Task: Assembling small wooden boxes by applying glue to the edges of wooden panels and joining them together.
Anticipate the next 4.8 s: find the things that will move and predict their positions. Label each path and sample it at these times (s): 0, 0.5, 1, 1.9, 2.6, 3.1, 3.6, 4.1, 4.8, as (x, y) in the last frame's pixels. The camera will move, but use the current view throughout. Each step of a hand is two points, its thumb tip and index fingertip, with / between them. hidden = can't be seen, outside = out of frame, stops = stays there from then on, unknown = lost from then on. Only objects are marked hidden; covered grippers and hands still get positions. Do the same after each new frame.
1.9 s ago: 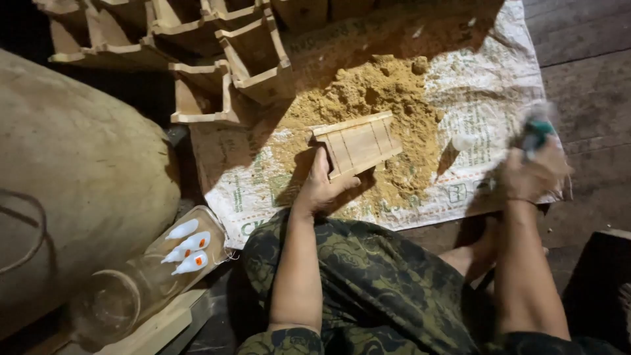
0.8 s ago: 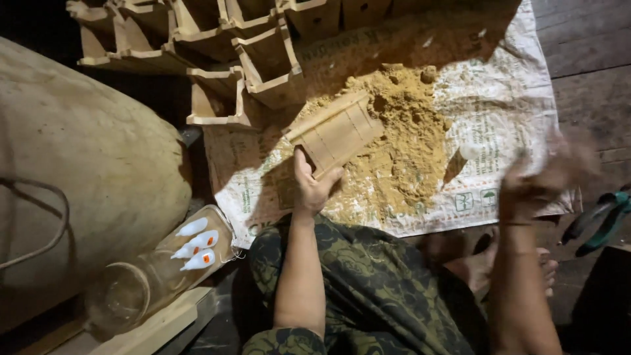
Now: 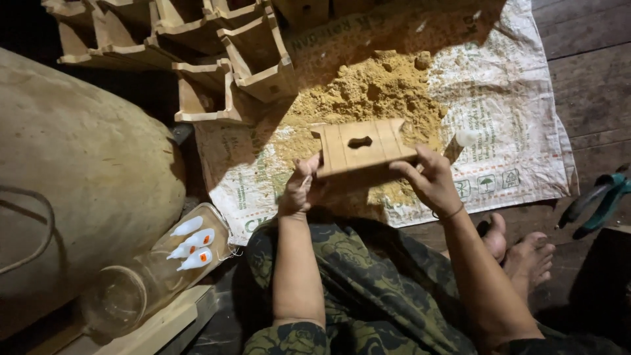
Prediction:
small wooden box: (363, 152) (352, 168) (350, 165) (349, 167) (353, 169) (352, 168) (347, 160) (349, 163) (348, 167)
left hand: (294, 153)/(336, 142) (334, 168)/(334, 173) (319, 163)/(319, 174) (320, 155)/(328, 169) (316, 158)/(326, 167) (312, 157)/(323, 167) (314, 149)/(316, 160) (316, 152)/(327, 159) (319, 154)/(331, 161)
right hand: (394, 165)/(396, 160) (404, 143)/(395, 159) (386, 109)/(387, 106) (386, 153)/(391, 138) (394, 154)/(391, 138) (390, 145)/(388, 133) (404, 140)/(405, 136) (393, 135)/(396, 137) (381, 135)/(384, 129)

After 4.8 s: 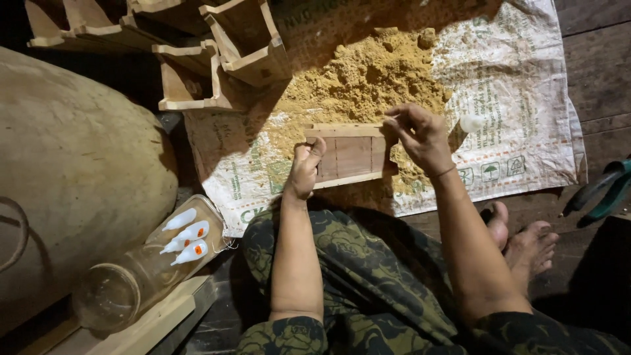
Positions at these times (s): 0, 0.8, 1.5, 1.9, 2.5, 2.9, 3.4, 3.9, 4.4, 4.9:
small wooden box: (348, 155) (353, 153) (357, 153) (356, 151) (355, 148) (355, 150) (356, 148) (362, 153) (359, 148) (363, 147)
left hand: (316, 143)/(330, 149) (320, 137)/(321, 159) (344, 165)/(319, 156) (338, 161)/(320, 157) (339, 158)/(317, 153) (337, 160)/(315, 153) (345, 165)/(319, 154) (355, 174)/(329, 163) (346, 169)/(325, 169) (351, 166)/(328, 171)
right hand: (384, 122)/(387, 115) (407, 119)/(412, 118) (367, 139)/(376, 122) (400, 99)/(396, 98) (401, 112)/(403, 115) (370, 134)/(376, 118) (375, 132)/(385, 119) (369, 137)/(376, 118) (406, 107)/(407, 97) (409, 107)/(414, 110)

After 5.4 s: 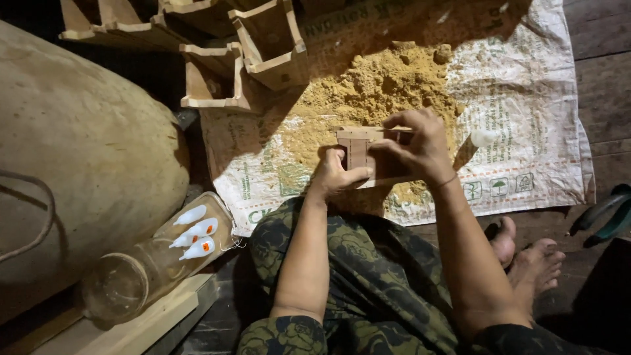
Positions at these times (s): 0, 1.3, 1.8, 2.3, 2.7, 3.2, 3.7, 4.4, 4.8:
left hand: (372, 176)/(347, 174) (370, 176)/(343, 172) (372, 173)/(349, 160) (372, 176)/(349, 178) (369, 175)/(350, 177) (373, 172)/(347, 175) (371, 178)/(353, 176) (364, 177)/(348, 169) (369, 171)/(340, 176)
right hand: (383, 143)/(391, 126) (429, 127)/(430, 126) (375, 139)/(378, 139) (376, 131)/(378, 125) (370, 131)/(375, 117) (436, 124)/(436, 124) (379, 137)/(381, 138) (367, 124)/(365, 117) (423, 100)/(423, 100)

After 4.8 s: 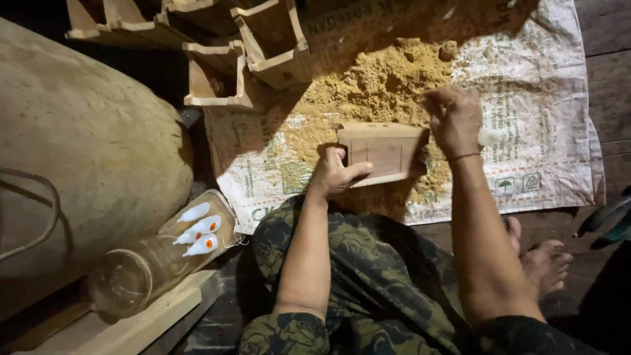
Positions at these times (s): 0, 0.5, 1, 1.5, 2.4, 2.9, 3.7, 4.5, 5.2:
left hand: (370, 171)/(341, 177) (374, 174)/(349, 170) (365, 177)/(353, 171) (379, 171)/(375, 165) (373, 173)/(349, 172) (362, 179)/(354, 172) (367, 174)/(351, 178) (368, 167)/(344, 172) (364, 167)/(343, 167)
right hand: (425, 100)/(424, 100) (438, 110)/(442, 114) (360, 133)/(361, 132) (358, 139)/(357, 124) (417, 115)/(417, 115) (356, 144)/(361, 131) (373, 126)/(374, 124) (381, 144)/(399, 114) (436, 115)/(431, 108)

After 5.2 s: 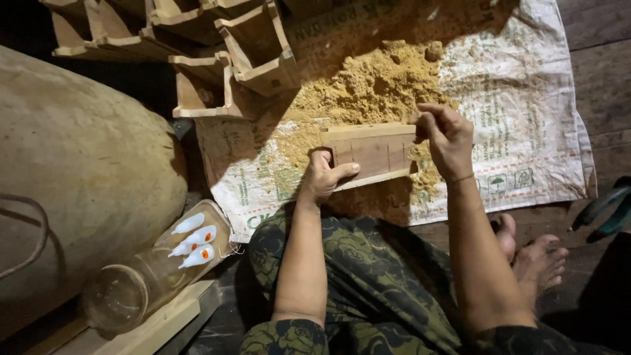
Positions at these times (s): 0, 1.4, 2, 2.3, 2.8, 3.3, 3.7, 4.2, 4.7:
small wooden box: (371, 155) (370, 156) (374, 155) (366, 161) (365, 163) (371, 150) (359, 140) (359, 139) (362, 135)
small white glue bottle: (476, 134) (476, 134) (476, 134) (476, 134) (476, 134) (476, 134) (476, 134) (438, 125) (344, 152)
left hand: (355, 168)/(334, 169) (360, 172)/(334, 178) (361, 172)/(336, 176) (353, 173)/(344, 176) (347, 178)/(337, 179) (361, 164)/(340, 174) (351, 156)/(325, 152) (345, 161)/(338, 160) (345, 160)/(338, 164)
right hand: (424, 114)/(419, 107) (380, 103)/(379, 97) (428, 106)/(429, 108) (346, 144)/(347, 141) (357, 130)/(349, 119) (415, 101)/(417, 99) (492, 158)/(511, 133) (430, 127)/(439, 124) (353, 160)/(355, 150)

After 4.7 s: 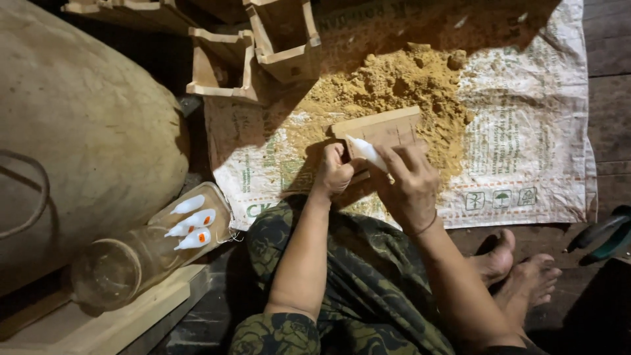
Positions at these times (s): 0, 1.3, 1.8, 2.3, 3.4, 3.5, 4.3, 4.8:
small white glue bottle: (366, 152) (352, 152) (353, 152) (363, 151) (389, 145) (391, 144) (407, 141) (415, 140)
left hand: (358, 160)/(350, 162) (361, 154)/(354, 160) (365, 157)/(358, 162) (370, 160)/(362, 164) stops
right hand: (372, 160)/(376, 151) (364, 162)/(362, 154) (360, 161)/(360, 153) (373, 157)/(373, 150) (399, 153)/(393, 143) (401, 152)/(396, 143) (416, 149)/(411, 140) (422, 146)/(419, 138)

